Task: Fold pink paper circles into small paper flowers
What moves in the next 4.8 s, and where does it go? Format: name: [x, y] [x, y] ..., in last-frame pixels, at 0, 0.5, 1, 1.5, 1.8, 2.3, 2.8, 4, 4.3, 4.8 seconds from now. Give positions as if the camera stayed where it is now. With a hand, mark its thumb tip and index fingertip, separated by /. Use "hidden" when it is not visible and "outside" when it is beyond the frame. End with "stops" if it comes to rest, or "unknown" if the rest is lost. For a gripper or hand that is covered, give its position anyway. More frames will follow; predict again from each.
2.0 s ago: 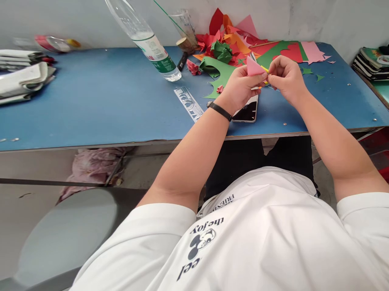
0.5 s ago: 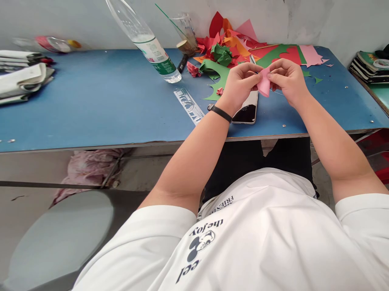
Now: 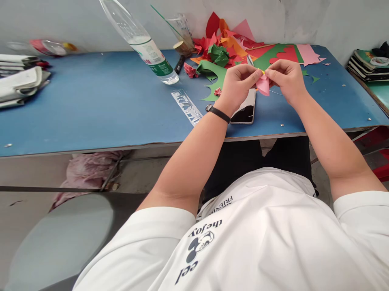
pink paper circle: [263, 85] [263, 87] [265, 87] [265, 89] [263, 87] [264, 90] [266, 99] [267, 103] [268, 102] [265, 104]
left hand: [268, 69]/[260, 77] [268, 77]/[256, 77] [268, 78]/[256, 77] [267, 79]/[256, 77] [269, 75]/[267, 78] [267, 77]/[269, 83] [261, 90]/[264, 85] [266, 101]/[266, 106] [268, 105]/[267, 104] [263, 103]/[266, 106]
right hand: [262, 73]/[266, 75] [259, 80]/[266, 68] [260, 80]/[264, 80] [264, 81]/[265, 83] [261, 81]/[270, 85] [266, 86]/[270, 85] [257, 94]/[267, 99] [263, 109]/[266, 103] [268, 104]/[273, 103] [264, 104]/[271, 103]

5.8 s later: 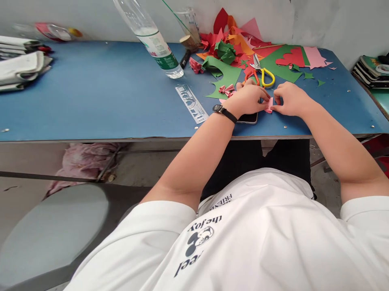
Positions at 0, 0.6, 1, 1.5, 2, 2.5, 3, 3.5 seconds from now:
right hand: [269, 110]/[277, 107] [269, 105]/[275, 104] [267, 115]/[269, 107] [266, 107]/[270, 107] [264, 116]/[273, 114] [262, 110]/[270, 108] [266, 101]/[269, 100] [271, 97]/[273, 100]

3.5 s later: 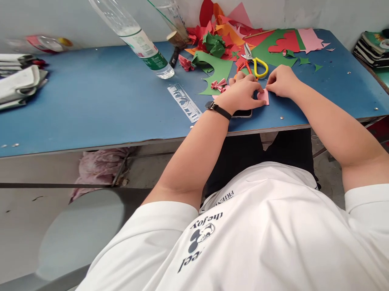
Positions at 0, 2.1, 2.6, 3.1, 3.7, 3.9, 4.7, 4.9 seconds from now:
pink paper circle: [264, 97] [262, 92] [259, 90] [261, 96] [259, 72] [257, 68] [252, 64] [259, 62]
left hand: [265, 106]/[264, 99] [248, 82]/[254, 85] [256, 84]/[257, 85] [251, 81]/[254, 85] [257, 80]/[260, 70] [258, 71]/[254, 63] [264, 61]/[252, 49] [264, 63]/[255, 64]
right hand: [266, 88]/[268, 91] [255, 102]/[253, 88] [250, 99]/[251, 87] [248, 95]/[251, 83] [254, 68]/[266, 70] [254, 65]/[270, 68] [251, 73]/[271, 74] [252, 72]/[268, 65]

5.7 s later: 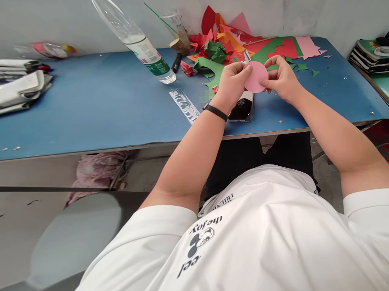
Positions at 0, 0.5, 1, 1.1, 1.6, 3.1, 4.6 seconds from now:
pink paper circle: [256, 77] [257, 76] [255, 70] [257, 70] [258, 73] [265, 85] [269, 94]
left hand: [255, 63]/[248, 77] [256, 75]/[250, 68] [254, 60]/[251, 71] [259, 56]/[253, 74] [263, 66]/[249, 75] [269, 79]/[265, 73] [272, 89]/[262, 79]
right hand: [249, 85]/[267, 68] [252, 78]/[267, 72] [259, 73]/[263, 74] [252, 70]/[265, 75] [251, 73]/[267, 72] [256, 69]/[271, 66] [254, 72]/[269, 72]

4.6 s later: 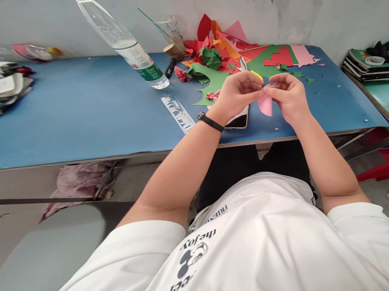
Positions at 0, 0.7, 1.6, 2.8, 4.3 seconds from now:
left hand: [268, 97]/[258, 87] [269, 95]/[262, 89] [270, 90]/[262, 87] [269, 88]/[263, 88] [272, 101]/[261, 103]
right hand: [250, 80]/[265, 80] [249, 81]/[264, 77] [251, 80]/[264, 77] [253, 83]/[266, 82] [261, 97]/[271, 94]

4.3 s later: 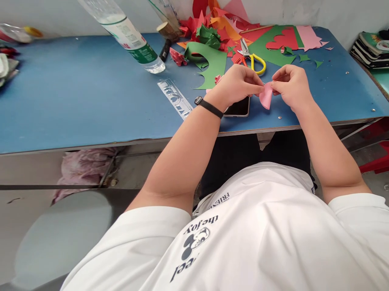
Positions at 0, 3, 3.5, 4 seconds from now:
left hand: [275, 88]/[263, 91] [264, 100]/[261, 103] [267, 103]/[263, 102] [273, 102]/[265, 99]
right hand: [263, 85]/[274, 80] [263, 107]/[263, 101] [261, 115]/[265, 108] [265, 107]/[266, 105]

